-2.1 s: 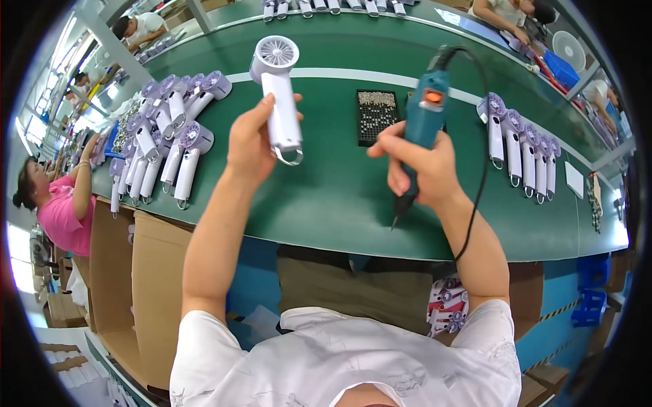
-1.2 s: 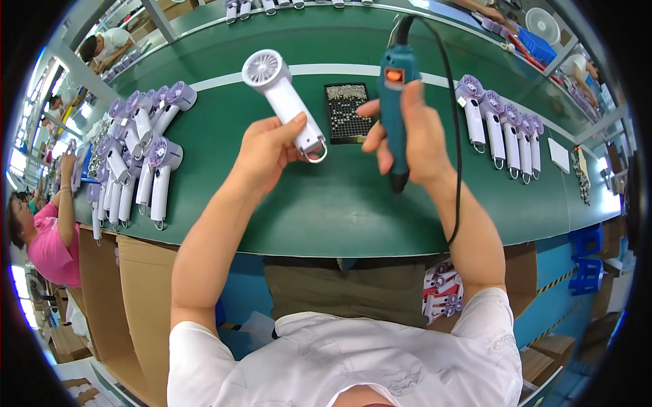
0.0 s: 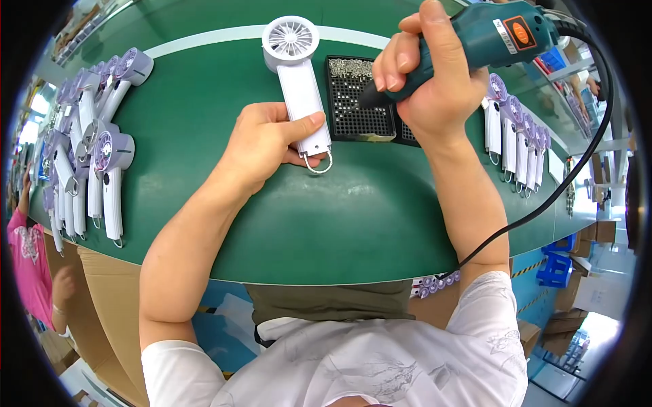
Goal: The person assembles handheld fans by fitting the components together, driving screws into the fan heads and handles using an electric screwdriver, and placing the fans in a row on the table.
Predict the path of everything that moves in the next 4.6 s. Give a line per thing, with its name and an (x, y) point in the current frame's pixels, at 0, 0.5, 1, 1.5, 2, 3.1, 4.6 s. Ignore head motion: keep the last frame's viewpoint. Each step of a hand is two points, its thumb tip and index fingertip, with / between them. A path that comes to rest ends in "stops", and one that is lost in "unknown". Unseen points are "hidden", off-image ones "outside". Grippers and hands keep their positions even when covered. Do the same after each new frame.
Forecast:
teal electric screwdriver: (464, 49) (447, 45) (430, 41) (430, 49) (472, 86) (450, 110) (400, 137)
white and purple handheld fan: (300, 90) (300, 90) (303, 90) (302, 87) (299, 86) (301, 87) (330, 206)
left hand: (323, 112)/(319, 128) (324, 112)/(318, 126) (325, 112)/(320, 127) (324, 111)/(320, 125) (325, 107)/(320, 123) (326, 112)/(323, 127) (300, 237)/(297, 228)

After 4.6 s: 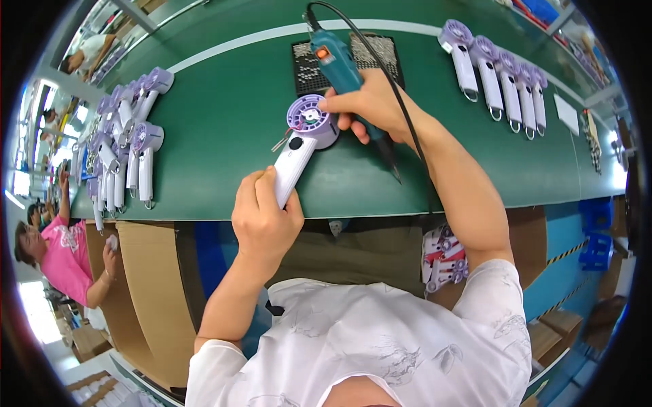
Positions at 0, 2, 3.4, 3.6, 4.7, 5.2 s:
teal electric screwdriver: (348, 86) (390, 1) (364, 2) (368, 0) (389, 2) (379, 4)
white and purple handheld fan: (298, 151) (344, 148) stops
left hand: (283, 183)/(272, 169) (336, 142)/(328, 94) stops
right hand: (323, 104)/(332, 106) outside outside outside/(335, 5) outside outside

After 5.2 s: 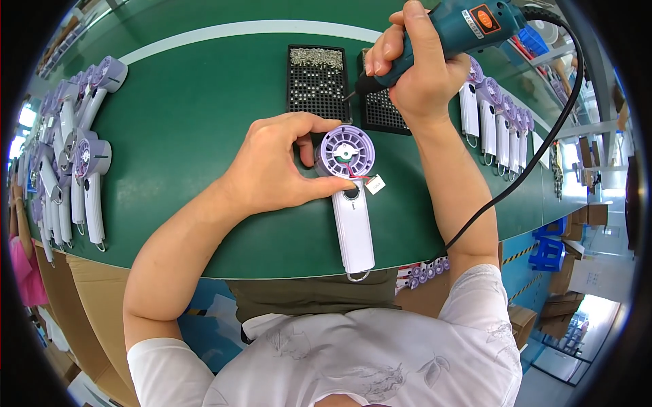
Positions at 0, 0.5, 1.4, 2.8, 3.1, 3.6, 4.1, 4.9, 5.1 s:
teal electric screwdriver: (440, 41) (441, 41) (455, 37) (432, 67) (420, 74) (525, 99) (500, 84) (527, 115) (524, 133)
left hand: (343, 185)/(337, 127) (343, 185)/(336, 128) (345, 186)/(336, 131) (348, 179)/(330, 147) (345, 177)/(329, 145) (340, 180)/(335, 123) (332, 181)/(329, 125) (352, 186)/(345, 127) (352, 186)/(344, 129)
right hand: (411, 4)/(396, 16) (407, 5)/(393, 16) (434, 3)/(412, 13) (323, 103)/(335, 110) (321, 117)/(334, 120) (518, 65)/(499, 71) (488, 48)/(472, 55) (555, 93)/(527, 76) (567, 111)/(533, 91)

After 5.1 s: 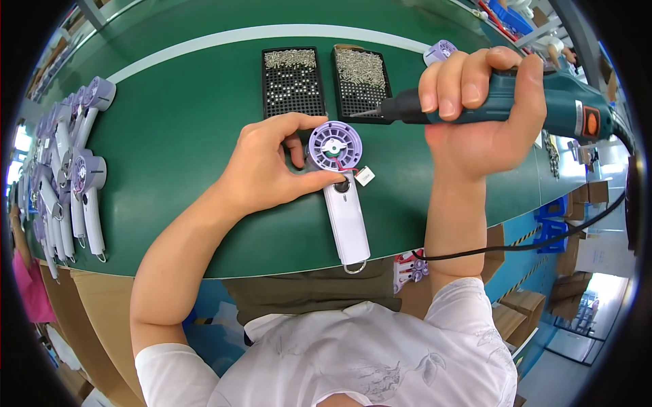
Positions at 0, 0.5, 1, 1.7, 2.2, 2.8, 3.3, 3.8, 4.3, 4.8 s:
teal electric screwdriver: (494, 102) (477, 63) (465, 62) (455, 92) (473, 107) (480, 117) (483, 119) (497, 119) (481, 98) (462, 86)
left hand: (333, 179)/(320, 125) (334, 178)/(323, 119) (334, 181)/(321, 123) (323, 142)/(327, 110) (329, 150)/(314, 139) (332, 151)/(319, 139) (330, 149)/(321, 137) (335, 184)/(332, 121) (336, 175)/(327, 124) (335, 174)/(332, 122)
right hand: (539, 73)/(495, 55) (462, 31)/(444, 34) (447, 33)/(429, 37) (506, 57)/(469, 52) (529, 75)/(490, 63) (535, 91)/(489, 70) (534, 92)/(489, 74) (524, 86)/(481, 71) (452, 52)/(413, 43) (420, 42)/(395, 42)

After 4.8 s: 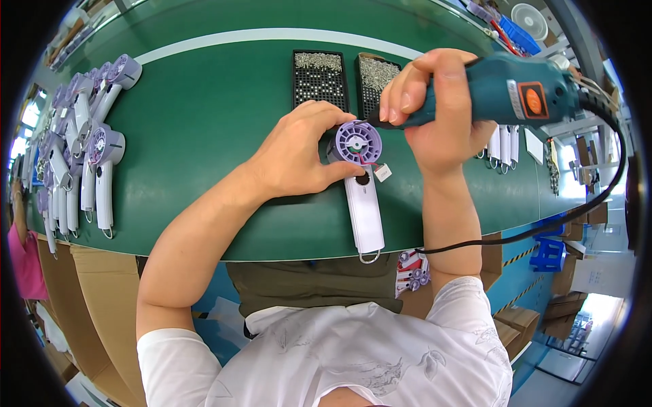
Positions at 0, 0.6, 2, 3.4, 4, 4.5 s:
teal electric screwdriver: (474, 95) (440, 60) (376, 23) (493, 91) (475, 93) (466, 97)
right hand: (443, 58)/(424, 56) (394, 46)/(391, 68) (349, 0)/(332, 13) (505, 62)/(462, 56) (433, 73)/(416, 80) (414, 88)/(414, 105)

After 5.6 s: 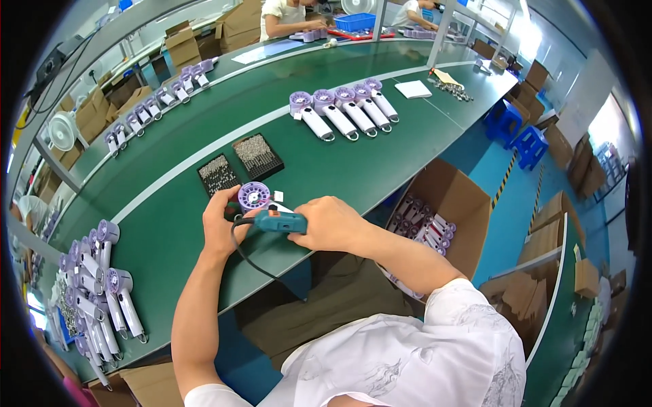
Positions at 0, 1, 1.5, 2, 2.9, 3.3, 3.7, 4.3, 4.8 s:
teal electric screwdriver: (285, 222) (409, 89) (348, 94) (253, 154) (239, 198) (242, 191) (249, 140) (207, 121) (208, 130)
white and purple handheld fan: (261, 212) (399, 103) stops
white and purple handheld fan: (90, 308) (90, 308) (82, 300) (79, 301) (179, 207) (182, 206) (162, 190) (195, 206) (200, 205)
left hand: (258, 211)/(240, 187) (201, 215)/(193, 214) (86, 294)/(83, 308) (85, 292)/(84, 306) (170, 219)/(191, 183) (192, 219)/(209, 202) (169, 192)/(182, 193) (200, 206)/(209, 213) (204, 204)/(214, 211)
right hand: (300, 238)/(304, 220) (403, 97)/(418, 100) (339, 88)/(324, 97) (239, 154)/(235, 167) (228, 234)/(220, 224) (232, 230)/(222, 205) (229, 142)/(234, 167) (224, 83)/(183, 106) (218, 94)/(185, 116)

